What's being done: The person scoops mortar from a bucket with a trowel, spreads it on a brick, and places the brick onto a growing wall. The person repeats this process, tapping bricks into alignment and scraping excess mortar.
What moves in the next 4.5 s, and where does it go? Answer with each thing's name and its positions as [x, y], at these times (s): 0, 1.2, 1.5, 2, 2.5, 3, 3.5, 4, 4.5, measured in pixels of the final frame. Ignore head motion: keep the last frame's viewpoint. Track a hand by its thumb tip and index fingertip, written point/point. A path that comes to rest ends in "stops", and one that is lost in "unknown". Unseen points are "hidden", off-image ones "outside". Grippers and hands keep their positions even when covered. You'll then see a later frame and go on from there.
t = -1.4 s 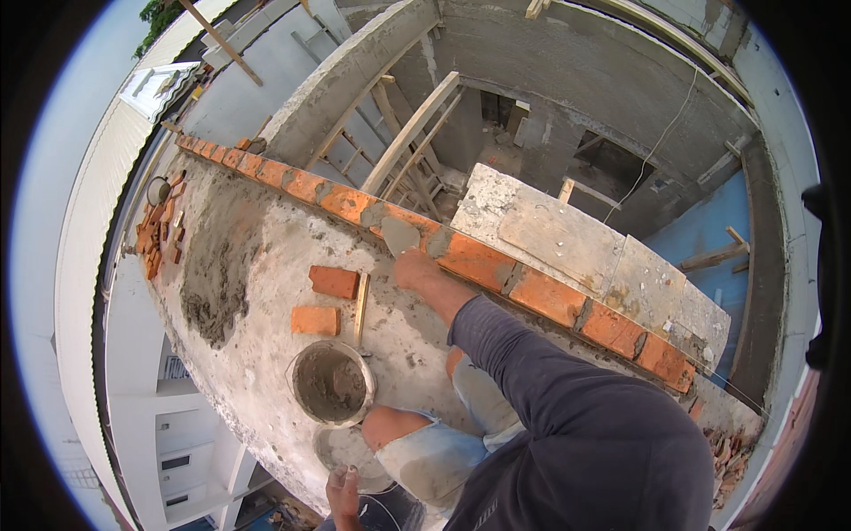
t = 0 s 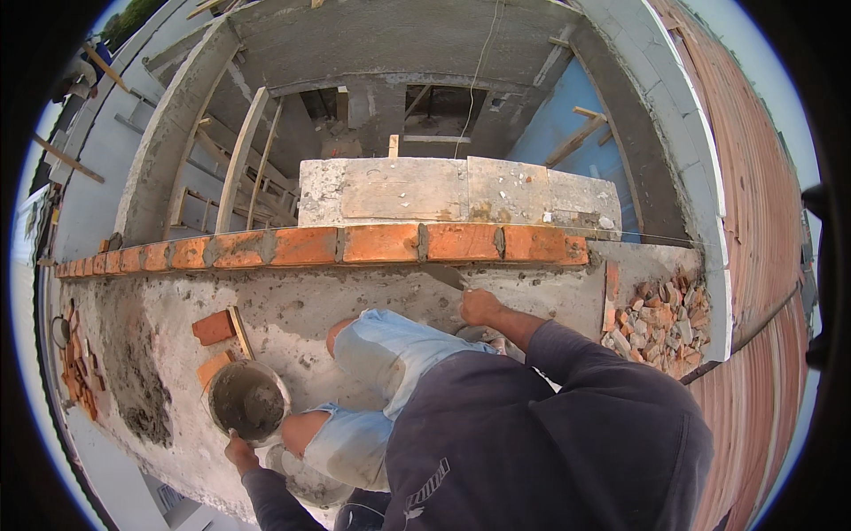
steel trowel with wooden handle: [452, 280] [262, 286] [356, 280] [508, 278] [562, 273] [567, 268] [533, 258] [528, 251] [514, 255]
mortar bucket with wire handle: [249, 401] [255, 395] [255, 399] [250, 404] [265, 374] [279, 366] stops
left hand: [229, 427]/[240, 430] [258, 422]/[248, 426] [253, 425]/[243, 432] [244, 430]/[237, 436] [248, 402]/[246, 400] [260, 395]/[259, 394] stops
right hand: [464, 306]/[470, 305] [271, 309]/[276, 303] [368, 304]/[378, 302] [522, 299]/[524, 301] [577, 299]/[578, 291] [575, 319]/[583, 307] [537, 290]/[538, 296] [516, 289]/[528, 288] [503, 288]/[512, 290]

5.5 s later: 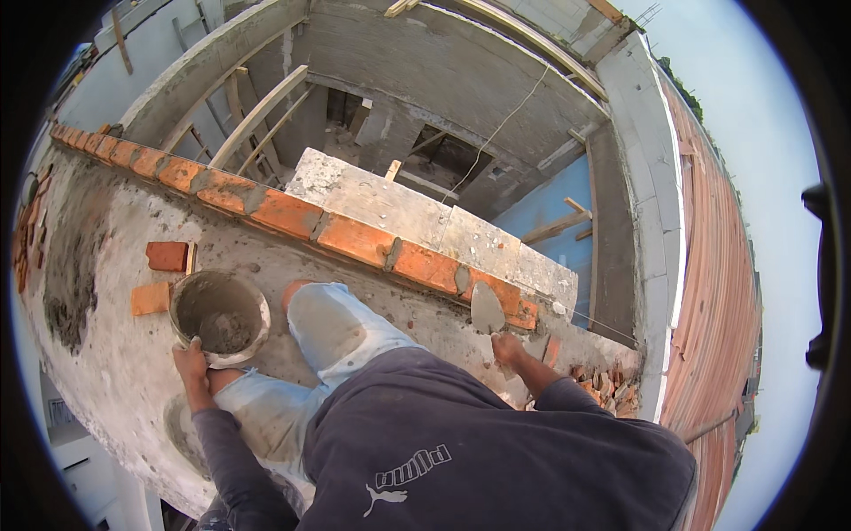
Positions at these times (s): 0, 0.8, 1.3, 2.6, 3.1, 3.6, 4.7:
steel trowel with wooden handle: [488, 315] [497, 315] [403, 273] [409, 275] [436, 279] [367, 244] [353, 206]
mortar bucket with wire handle: [219, 316] [221, 314] [221, 314] [224, 315] [224, 313] [233, 306] [240, 307]
left hand: [195, 338]/[188, 338] [199, 337]/[192, 338] [199, 336]/[191, 339] [202, 336]/[190, 340] [201, 332]/[189, 336] [208, 315]/[196, 319] [216, 316]/[203, 313]
right hand: [490, 335]/[493, 347] [497, 332]/[496, 348] [413, 296]/[422, 307] [423, 292]/[432, 300] [447, 306]/[453, 312] [387, 270]/[398, 268] [382, 201]/[396, 202]

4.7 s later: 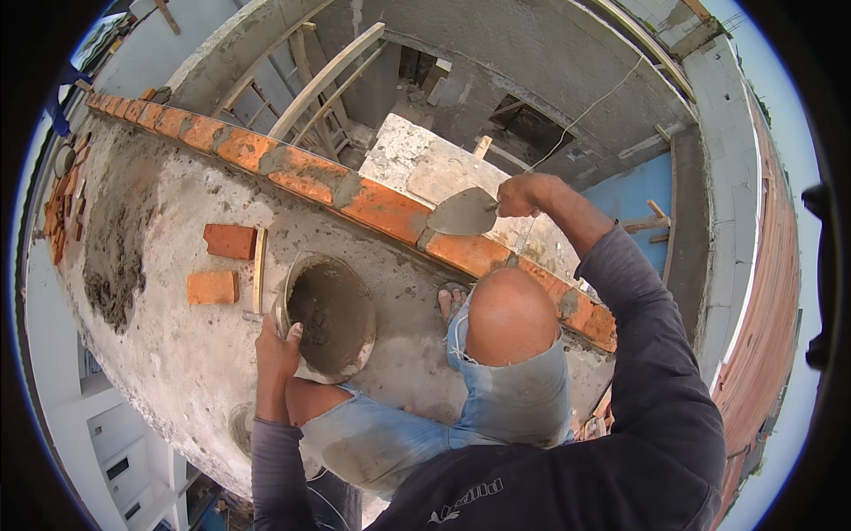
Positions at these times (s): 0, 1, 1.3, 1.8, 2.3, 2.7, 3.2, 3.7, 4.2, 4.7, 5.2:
steel trowel with wooden handle: [469, 212] [609, 298] [546, 271] [403, 189] [452, 221] [324, 154] [339, 134] [465, 195] [416, 179] [269, 117] [215, 151]
mortar bucket with wire handle: [326, 316] [338, 403] [351, 409] [343, 409] [351, 475] [422, 490] [376, 450] [317, 297] [288, 266] [275, 246] [218, 192]
left hand: [297, 327]/[281, 321] [310, 438]/[291, 429] [321, 454]/[301, 443] [316, 479]/[280, 465] outside outside [374, 510]/[353, 508] [291, 375]/[264, 373] [249, 329]/[236, 311] [237, 305]/[227, 297] [169, 254]/[163, 256]
right hand: [506, 214]/[518, 214] [619, 322]/[618, 321] [560, 299]/[558, 297] [438, 227]/[435, 218] [472, 233]/[468, 234] [339, 162]/[339, 165] [383, 161]/[376, 154] [520, 259]/[520, 238] [418, 186]/[421, 187] [284, 119]/[291, 126] [243, 199]/[268, 157]

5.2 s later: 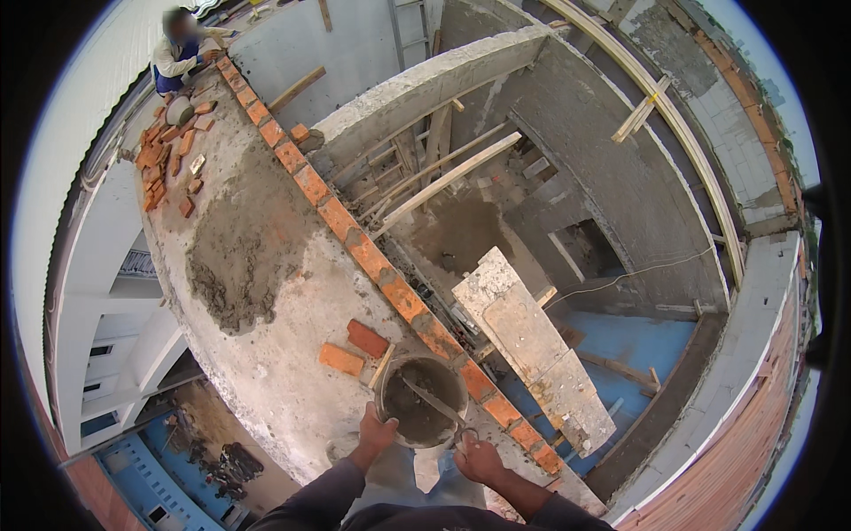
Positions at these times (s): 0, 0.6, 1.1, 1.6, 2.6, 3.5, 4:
steel trowel with wooden handle: [436, 404] [473, 494] [408, 491] [331, 408] [291, 281] [293, 229] [270, 307]
mortar bucket with wire handle: [422, 400] [486, 496] [401, 487] [288, 445] [211, 430] [221, 368] [219, 339]
left hand: [395, 422]/[382, 411] [447, 515]/[432, 495] [364, 512]/[341, 491] [287, 476]/[272, 469] [210, 459]/[207, 460] [216, 380]/[218, 381] [220, 344]/[211, 352]
right hand: [458, 452]/[465, 437] [494, 519]/[495, 502] [450, 517]/[454, 494] [396, 469]/[393, 434] [309, 305]/[324, 297] [304, 246]/[313, 234] [274, 317]/[278, 307]

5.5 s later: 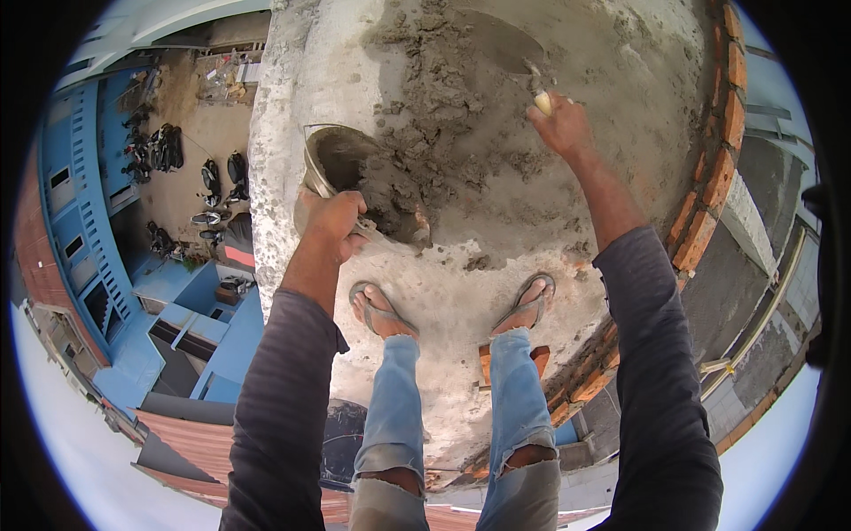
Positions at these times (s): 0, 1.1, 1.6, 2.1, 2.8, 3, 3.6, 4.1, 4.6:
steel trowel with wooden handle: [516, 56] [543, 124] [441, 241] [519, 189] [422, 274] [355, 296] [467, 292] [692, 303] [343, 342]
mortar bucket with wire handle: [359, 186] [354, 195] [356, 199] [365, 213] [355, 241] [319, 263] [277, 296] [365, 458] [506, 512]
left hand: [360, 208]/[325, 192] [384, 216]/[316, 203] [395, 226]/[324, 211] [397, 255]/[330, 222] [348, 294]/[314, 259] [307, 310]/[294, 291] [335, 336]/[334, 334] [399, 473]/[405, 462] [508, 515]/[519, 501]
right hand: [529, 113]/[542, 101] [541, 188]/[545, 181] [445, 267]/[452, 251] [540, 246]/[544, 230] [413, 323]/[426, 307] [376, 351]/[386, 325] [504, 369]/[512, 356] [723, 340]/[725, 330] [454, 369]/[459, 305]

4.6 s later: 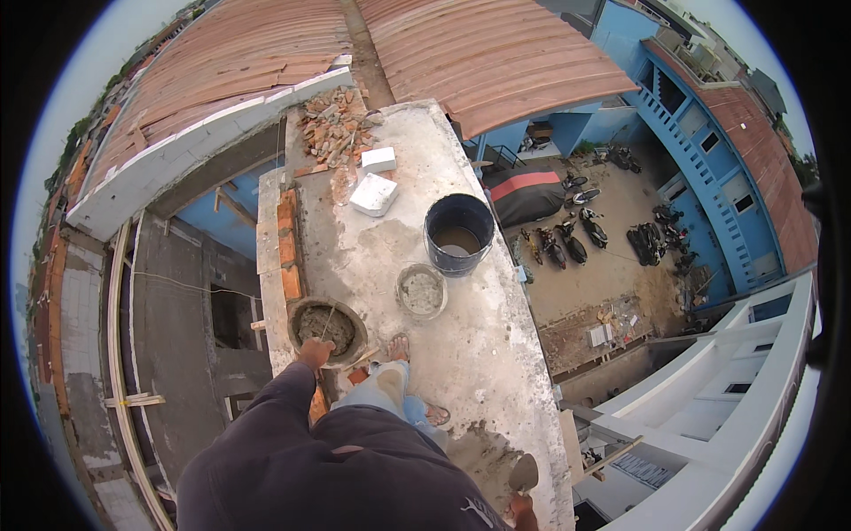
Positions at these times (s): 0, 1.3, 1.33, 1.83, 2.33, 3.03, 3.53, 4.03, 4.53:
steel trowel with wooden handle: [523, 477] [391, 281] [392, 281] [389, 228] [401, 113] [323, 56] [290, 134] [300, 176] [307, 159]
mortar bucket with wire handle: [327, 332] [365, 443] [364, 443] [357, 405] [331, 329] [292, 251] [319, 215] [333, 227] [334, 230]
white cement-stained bucket: [422, 291] [418, 303] [419, 303] [409, 259] [393, 167] [327, 97] [298, 149] [310, 197] [312, 198]
left hand: [333, 345]/[326, 347] [352, 463]/[359, 465] [352, 463]/[360, 464] [353, 404]/[353, 407] [331, 327]/[333, 329] [285, 249]/[289, 250] [304, 224]/[310, 224] [338, 217]/[342, 221] [377, 202]/[383, 217]
right hand: [508, 493]/[509, 495] [410, 283]/[409, 278] [412, 284]/[412, 280] [402, 249]/[414, 249] [394, 133]/[400, 138] [318, 71]/[326, 74] [291, 137]/[297, 138] [299, 178]/[305, 179] [311, 148]/[310, 147]

